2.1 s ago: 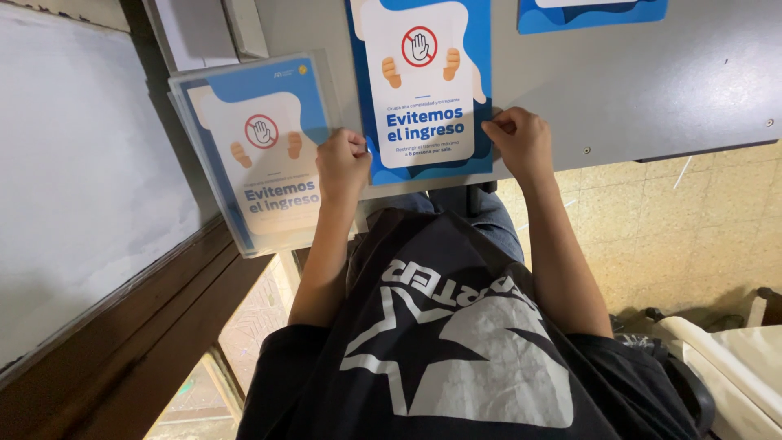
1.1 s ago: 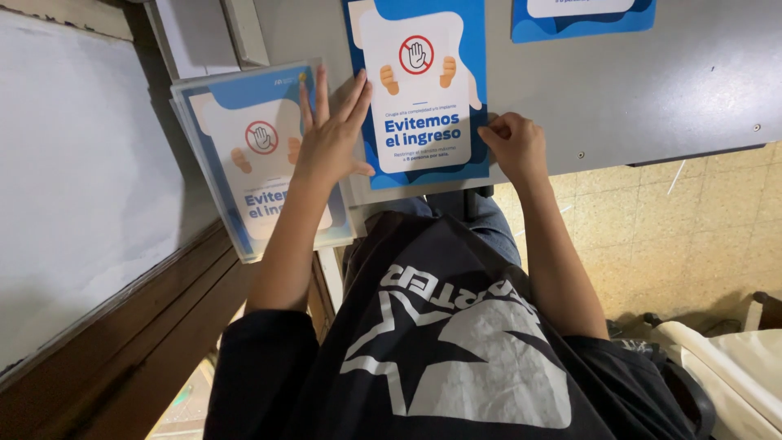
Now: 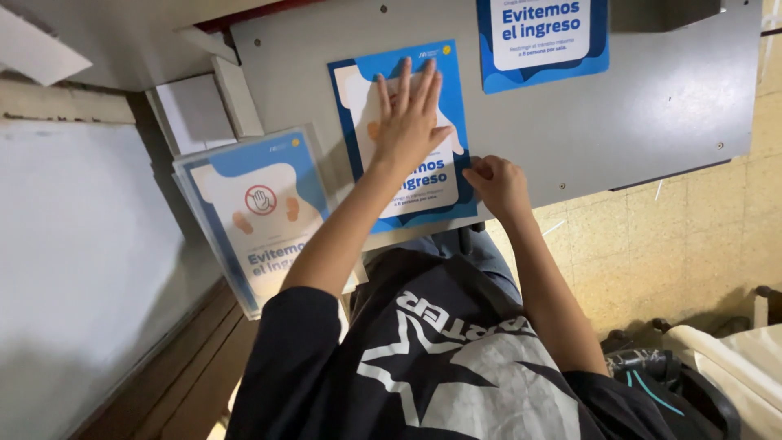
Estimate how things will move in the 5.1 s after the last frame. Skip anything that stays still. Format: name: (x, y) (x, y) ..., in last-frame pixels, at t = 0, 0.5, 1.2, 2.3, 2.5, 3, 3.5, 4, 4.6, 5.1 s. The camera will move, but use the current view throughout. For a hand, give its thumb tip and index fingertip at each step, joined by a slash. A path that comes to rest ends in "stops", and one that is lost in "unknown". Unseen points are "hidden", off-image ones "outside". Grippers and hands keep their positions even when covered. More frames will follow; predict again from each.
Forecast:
blue Evitemos el ingreso poster: (403, 137) (403, 137) (411, 134) (404, 122) (402, 121) (408, 114) stops
left hand: (457, 128)/(442, 71) (402, 106)/(388, 64) (393, 150)/(377, 115) (364, 130)/(368, 119) (360, 126)/(365, 117) (361, 121)/(365, 112) (414, 108)/(359, 51) (421, 104)/(384, 55) (440, 158)/(452, 122) (429, 199)/(442, 172)
right hand: (469, 171)/(484, 183) (469, 166)/(475, 177) (472, 168)/(476, 146) (471, 163)/(475, 136) (471, 162)/(475, 135) (472, 159)/(475, 134) (476, 161)/(477, 136) (475, 161)/(475, 137) (471, 159)/(476, 133) (481, 179)/(483, 160)

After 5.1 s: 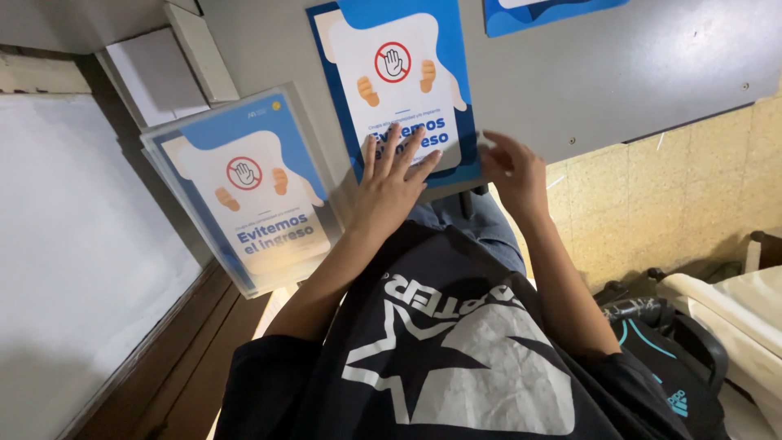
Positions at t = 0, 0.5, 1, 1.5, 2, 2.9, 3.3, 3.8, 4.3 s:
translucent laminating sheet: (250, 192) (250, 192) (250, 192) (250, 192) (250, 192) (385, 165) (404, 121) (414, 107) (418, 104)
left hand: (425, 181)/(439, 152) (422, 214)/(407, 176) (411, 216)/(393, 182) (421, 204)/(421, 170) (365, 184)/(326, 163) (325, 212)/(310, 179) (373, 168)/(343, 132) (373, 150)/(346, 117) (365, 147)/(349, 121)
right hand: (482, 157)/(484, 135) (431, 210)/(438, 170) (444, 177)/(457, 141) (357, 89)/(363, 42) (380, 121)/(373, 76) (444, 137)/(442, 109) (475, 100)/(493, 59) (477, 89)/(492, 49) (478, 83)/(494, 47)

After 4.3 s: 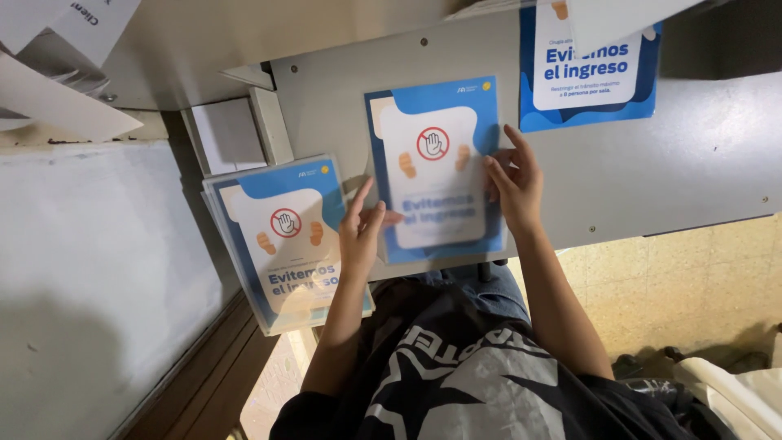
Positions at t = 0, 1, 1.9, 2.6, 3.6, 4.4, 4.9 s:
left hand: (381, 204)/(370, 178) (379, 205)/(370, 181) (379, 206)/(370, 182) (377, 206)/(362, 187) (378, 248)/(367, 226) (439, 158)/(423, 121) (418, 179)/(392, 147)
right hand: (491, 159)/(508, 129) (491, 160)/(508, 133) (489, 159)/(506, 132) (504, 160)/(522, 141) (524, 237)/(516, 219) (439, 143)/(448, 102) (461, 143)/(475, 103)

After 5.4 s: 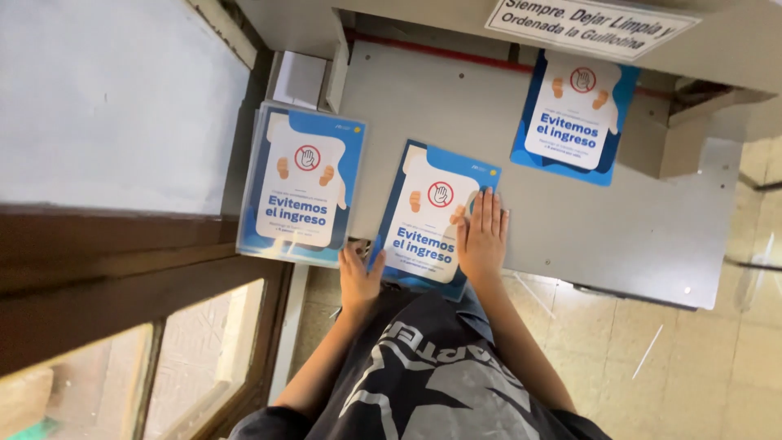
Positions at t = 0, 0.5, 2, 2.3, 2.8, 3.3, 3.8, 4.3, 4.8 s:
blue Evitemos el ingreso poster: (434, 218) (427, 215) (275, 188) (272, 192) (268, 168) stops
translucent laminating sheet: (434, 218) (426, 213) (276, 188) (272, 192) (268, 168) stops
translucent laminating sheet: hidden hidden outside outside outside outside outside outside (452, 185)
blue Evitemos el ingreso poster: (577, 110) (577, 110) (577, 110) (577, 110) (577, 110) (577, 110) (554, 94) (540, 97) (542, 121)
left hand: (385, 253)/(365, 243) (392, 238)/(380, 211) (242, 201)/(230, 205) (237, 206)/(227, 205) outside/(417, 14) outside outside outside (326, 180)/(337, 171)
right hand: (459, 223)/(479, 194) (461, 214)/(477, 187) (455, 298)/(463, 309) (471, 306)/(467, 302) (569, 169)/(585, 173) (535, 161)/(576, 159) (560, 166)/(588, 157) (566, 160)/(574, 158) (576, 178)/(513, 143)

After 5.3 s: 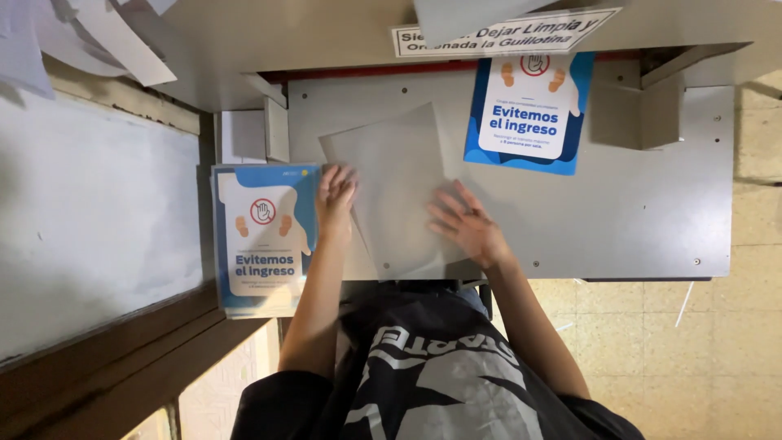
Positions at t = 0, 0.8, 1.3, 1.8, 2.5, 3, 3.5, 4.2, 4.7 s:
translucent laminating sheet: (393, 189) (386, 186) (398, 186) (411, 189) (410, 180) (411, 181) (408, 182) (347, 191) (344, 193)
blue Evitemos el ingreso poster: (529, 98) (529, 98) (529, 98) (529, 98) (522, 84) (523, 82) (533, 107) (518, 146) (453, 175)
left hand: (354, 179)/(336, 165) (369, 181)/(353, 166) (464, 194)/(422, 185) (443, 194)/(427, 200) (423, 199)/(421, 199) (424, 199)/(422, 199) (422, 202)/(422, 201) (352, 208)/(355, 206) (353, 213)/(356, 199)
right hand: (477, 232)/(456, 181) (467, 198)/(447, 182) (469, 209)/(443, 206) (479, 205)/(467, 204) (528, 156)/(565, 144) (529, 153)/(571, 137) (581, 166)/(575, 169) (528, 180)/(539, 170) (480, 209)/(492, 207)

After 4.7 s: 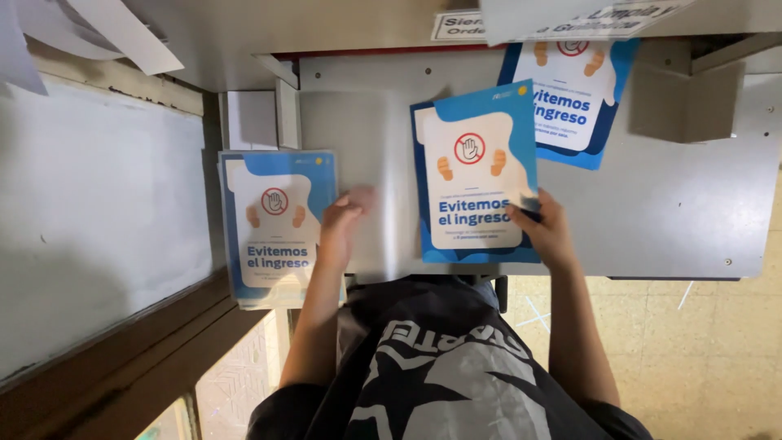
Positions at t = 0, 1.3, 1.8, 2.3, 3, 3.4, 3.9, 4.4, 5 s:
translucent laminating sheet: (354, 186) (449, 167) (446, 170) (308, 216) (292, 214) stops
blue Evitemos el ingreso poster: (474, 175) (466, 172) (466, 171) (460, 174) (455, 169) stops
left hand: (363, 207)/(366, 192) (466, 187)/(465, 198) (458, 190)/(460, 198) (273, 255)/(275, 253) (410, 215)/(395, 209) (406, 213)/(402, 222) stops
right hand: (498, 207)/(511, 205) (503, 194)/(510, 194) (504, 193)/(511, 200) (497, 188)/(508, 210) (503, 194)/(519, 167) stops

